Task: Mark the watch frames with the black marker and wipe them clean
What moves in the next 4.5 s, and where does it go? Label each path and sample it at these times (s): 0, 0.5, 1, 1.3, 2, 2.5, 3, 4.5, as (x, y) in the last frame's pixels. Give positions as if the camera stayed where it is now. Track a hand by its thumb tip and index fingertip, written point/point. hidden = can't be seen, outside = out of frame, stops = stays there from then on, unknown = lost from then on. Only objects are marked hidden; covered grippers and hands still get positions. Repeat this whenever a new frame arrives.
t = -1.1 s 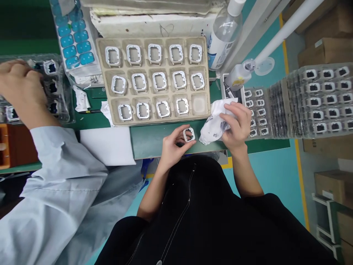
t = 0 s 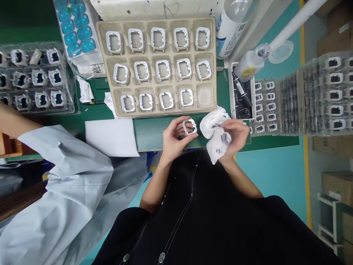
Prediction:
silver watch frame: (189, 127) (190, 127) (188, 126) (188, 127) (189, 127) (188, 127) (189, 127) (201, 128)
stained white cloth: (216, 134) (223, 135) (229, 135) (233, 135) (228, 130) (225, 130) (225, 130) (222, 125)
left hand: (200, 136)/(189, 119) (200, 135)/(189, 118) (198, 135)/(186, 119) (198, 135)/(187, 119) (198, 134)/(187, 119) (198, 134)/(188, 118) (199, 134)/(188, 118) (213, 136)/(199, 121)
right hand: (218, 128)/(228, 131) (232, 133)/(235, 139) unknown

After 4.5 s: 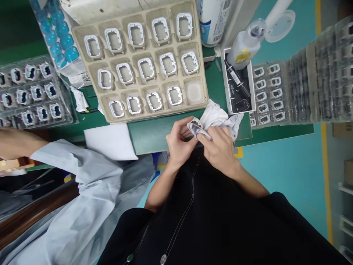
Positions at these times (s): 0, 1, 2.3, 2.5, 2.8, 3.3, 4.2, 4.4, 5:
left hand: (207, 133)/(192, 119) (204, 130)/(192, 119) (204, 129)/(188, 121) (205, 130)/(189, 121) (205, 129)/(189, 121) (204, 128)/(188, 121) stops
right hand: (205, 136)/(195, 135) (204, 134)/(192, 131) (200, 135)/(190, 133) (199, 135)/(191, 133) stops

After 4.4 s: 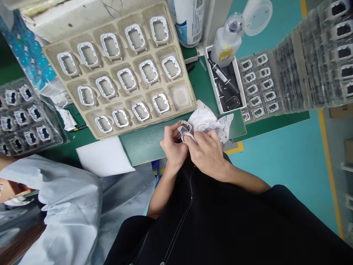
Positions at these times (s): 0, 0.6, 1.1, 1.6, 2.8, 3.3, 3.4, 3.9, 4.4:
stained white cloth: (208, 122) (208, 123) (209, 123) (209, 124) (213, 131) (213, 131) (212, 132) (215, 131) (205, 126)
right hand: (191, 139)/(185, 137) (190, 139)/(183, 138) (191, 139)/(185, 138) (199, 137)/(192, 139) (217, 139)/(220, 133) (220, 141)/(220, 140) (218, 141)/(217, 138) (221, 136)/(222, 135) (185, 147)/(186, 148)

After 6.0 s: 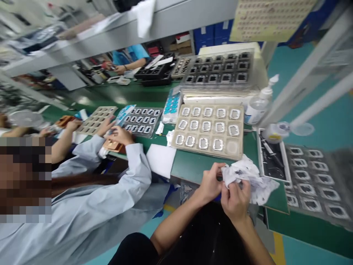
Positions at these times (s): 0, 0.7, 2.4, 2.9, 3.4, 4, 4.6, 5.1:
left hand: (236, 183)/(226, 168) (231, 183)/(222, 168) (231, 176)/(227, 159) (231, 178)/(229, 160) (226, 181)/(225, 166) (225, 180)/(220, 168) (220, 178)/(217, 167) (221, 178)/(217, 167)
right hand: (225, 184)/(224, 191) (219, 184)/(218, 186) unknown

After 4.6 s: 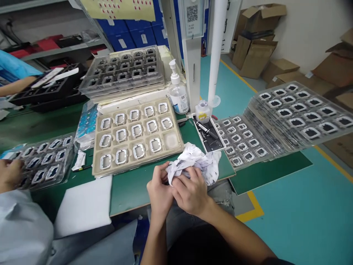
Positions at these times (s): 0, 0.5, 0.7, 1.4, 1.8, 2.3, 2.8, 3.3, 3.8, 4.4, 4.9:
left hand: (176, 175)/(170, 165) (177, 175)/(169, 165) (178, 175)/(169, 165) (184, 171)/(169, 164) (184, 174)/(166, 165) (182, 172)/(165, 164) stops
right hand: (174, 183)/(173, 185) (173, 183)/(173, 185) (173, 183)/(173, 185) (185, 178)/(179, 172) (190, 174)/(187, 166) (197, 166)/(190, 164) (179, 172)/(184, 164) (179, 182)/(171, 182) (180, 181)/(172, 182) (179, 179)/(173, 181) (177, 178)/(174, 181)

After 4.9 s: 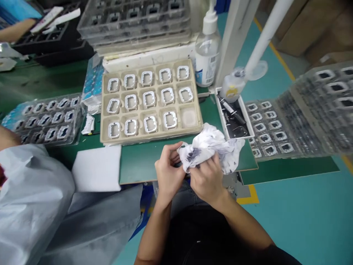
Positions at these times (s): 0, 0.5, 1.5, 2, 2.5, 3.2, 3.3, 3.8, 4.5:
right hand: (190, 162)/(185, 163) (189, 162)/(185, 161) (191, 163)/(183, 161) (190, 163)/(183, 161) (189, 171)/(187, 178) (192, 163)/(191, 147) (194, 162)/(188, 149) (198, 158)/(195, 154) (200, 165)/(192, 159)

